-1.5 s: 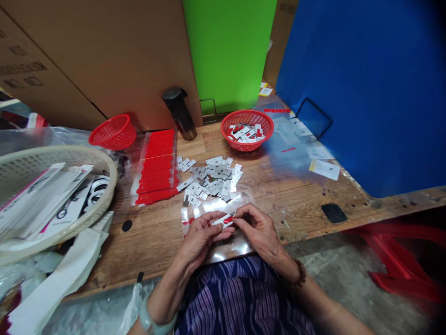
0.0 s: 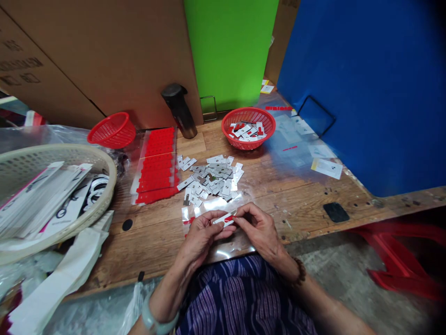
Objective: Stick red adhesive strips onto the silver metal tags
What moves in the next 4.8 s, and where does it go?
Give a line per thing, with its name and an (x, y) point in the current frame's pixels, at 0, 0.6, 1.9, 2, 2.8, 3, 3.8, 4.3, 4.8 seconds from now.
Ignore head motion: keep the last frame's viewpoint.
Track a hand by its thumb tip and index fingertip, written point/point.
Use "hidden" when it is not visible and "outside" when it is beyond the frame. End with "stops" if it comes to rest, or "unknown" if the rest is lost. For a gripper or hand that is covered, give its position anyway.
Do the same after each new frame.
silver metal tag: (222, 221) (221, 220) (220, 217) (219, 217) (219, 220) (218, 220) (215, 225) (218, 229) hidden
red adhesive strip: (229, 220) (227, 219) (227, 216) (226, 217) (226, 219) (225, 219) (222, 224) (225, 229) hidden
left hand: (229, 224)/(226, 213) (230, 221)/(224, 214) (227, 220)/(222, 211) (228, 220)/(221, 211) (227, 221)/(220, 213) (226, 222)/(220, 213) (223, 226)/(219, 219) (225, 225)/(223, 223) (222, 218)/(220, 213)
right hand: (237, 217)/(237, 220) (235, 218)/(235, 221) (236, 215)/(234, 217) (236, 215)/(234, 217) (233, 215)/(232, 216) (232, 215)/(231, 216) (224, 222)/(226, 223) (226, 224)/(231, 229) (232, 164)/(233, 151)

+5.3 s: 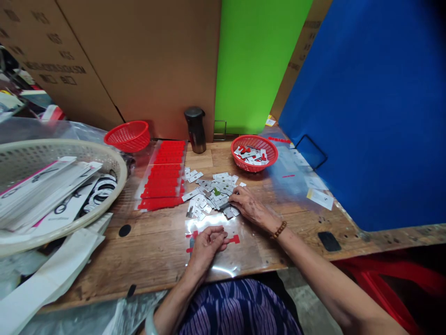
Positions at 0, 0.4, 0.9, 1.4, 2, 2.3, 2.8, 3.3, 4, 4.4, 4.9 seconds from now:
silver metal tag: hidden (224, 226) (223, 236) (223, 250) (209, 230) (216, 232) (217, 233) (217, 233) (217, 232) (217, 232) (226, 240)
red adhesive strip: (232, 239) (232, 239) (232, 239) (232, 239) (232, 239) (231, 239) (234, 238) (235, 238) (237, 239) (239, 247) (243, 240)
left hand: (228, 234)/(224, 230) (226, 229)/(220, 223) (226, 235)/(223, 230) (226, 246)/(221, 246) (213, 228)/(206, 228) (221, 231)/(213, 229) (222, 231)/(215, 230) (222, 232)/(215, 230) (222, 231)/(214, 230) (221, 232)/(215, 227) (230, 245)/(227, 233)
right hand: (233, 204)/(229, 205) (233, 226)/(231, 227) (235, 242)/(231, 237) (234, 261)/(229, 247) (235, 239)/(230, 236) (239, 239)/(233, 237) (240, 239)/(236, 240) (241, 239)/(238, 242) (241, 241)/(236, 245) (240, 252)/(239, 256) (242, 240)/(243, 243)

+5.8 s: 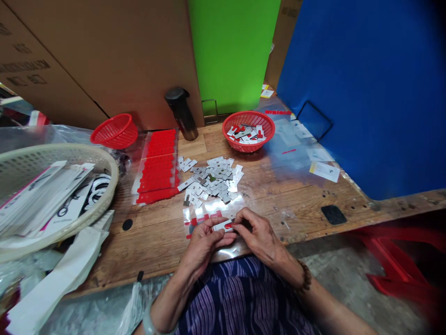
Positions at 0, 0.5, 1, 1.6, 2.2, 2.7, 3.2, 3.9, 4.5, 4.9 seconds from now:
silver metal tag: (223, 226) (222, 226) (222, 226) (221, 221) (221, 222) (222, 222) (220, 224) (219, 226) (218, 231) (227, 194)
red adhesive strip: (229, 225) (228, 225) (228, 225) (227, 222) (228, 222) (228, 222) (226, 224) (227, 225) (228, 229) (232, 193)
left hand: (228, 230)/(226, 219) (232, 229)/(226, 220) (231, 227)/(225, 220) (228, 222)/(223, 216) (229, 223)/(223, 216) (229, 222)/(224, 216) (228, 224)/(222, 218) (224, 227)/(220, 220) (226, 229)/(222, 225) (220, 222)/(216, 216)
right hand: (237, 225)/(238, 228) (236, 225)/(236, 228) (237, 225)/(235, 228) (233, 225)/(233, 230) (238, 221)/(234, 222) (237, 220)/(234, 221) (236, 222)/(232, 223) (239, 216)/(234, 213) (226, 230)/(230, 232) (235, 191)/(239, 193)

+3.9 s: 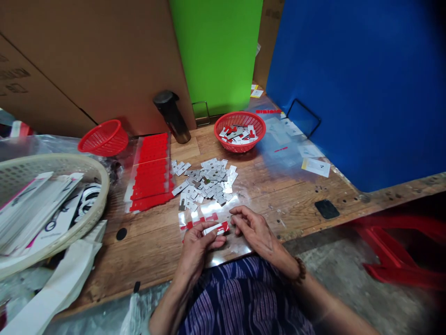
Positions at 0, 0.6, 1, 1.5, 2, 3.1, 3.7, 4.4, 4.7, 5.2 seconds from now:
silver metal tag: (215, 229) (215, 234) (221, 196) hidden hidden hidden hidden hidden hidden hidden
red adhesive strip: (223, 227) (224, 231) (227, 195) hidden hidden hidden hidden hidden hidden hidden
silver metal tag: hidden hidden hidden hidden (218, 197) (214, 226) (200, 217) stops
left hand: (221, 229)/(216, 223) (222, 231)/(218, 228) (216, 225)/(212, 219) (224, 222)/(222, 217) (224, 222)/(221, 217) (217, 224)/(214, 221) (201, 217)/(195, 215) stops
right hand: (234, 217)/(230, 215) (222, 232)/(226, 234) (229, 192)/(233, 194) (223, 202)/(215, 195) (224, 198)/(219, 199) (223, 229)/(219, 224) (223, 213)/(218, 214) (224, 213)/(219, 216) (224, 215)/(221, 219) (223, 223)/(221, 229)

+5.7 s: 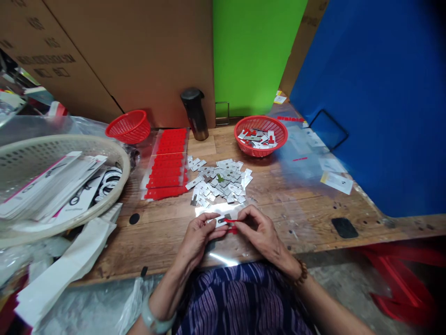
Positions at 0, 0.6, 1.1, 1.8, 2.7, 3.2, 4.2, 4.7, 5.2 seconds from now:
left hand: (220, 221)/(218, 216) (227, 222)/(224, 218) (228, 223)/(225, 219) (227, 224)/(226, 219) (231, 226)/(224, 220) (230, 227)/(223, 219) (230, 227)/(224, 220) (227, 226)/(221, 218) (225, 226)/(220, 220)
right hand: (237, 222)/(240, 223) (239, 224)/(240, 225) (238, 224)/(239, 225) (239, 225)/(240, 225) (237, 226)/(236, 228) (238, 223)/(236, 225) (240, 223)/(237, 226) (235, 222)/(233, 223) (238, 216)/(232, 216)

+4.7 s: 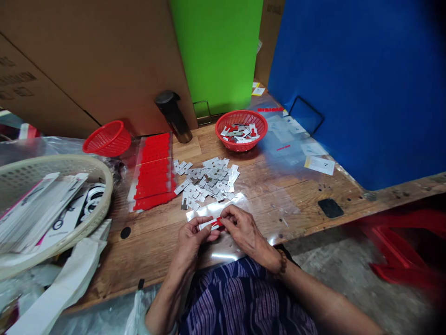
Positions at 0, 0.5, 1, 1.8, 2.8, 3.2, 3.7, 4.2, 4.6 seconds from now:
silver metal tag: hidden hidden hidden (218, 198) (207, 233) (211, 244) (198, 235) (208, 226) (208, 226)
left hand: (217, 225)/(211, 218) (214, 226)/(210, 220) (218, 231)/(215, 227) (213, 228)/(210, 221) (211, 230)/(206, 227) (214, 243)/(212, 239) (203, 235)/(198, 229) (212, 226)/(207, 223) (212, 226)/(207, 223)
right hand: (224, 220)/(222, 222) (225, 214)/(221, 215) (217, 230)/(222, 232) (219, 203)/(214, 199) (216, 230)/(216, 220) (222, 247)/(217, 242) (232, 225)/(229, 226) (230, 226)/(228, 231) (230, 230)/(226, 233)

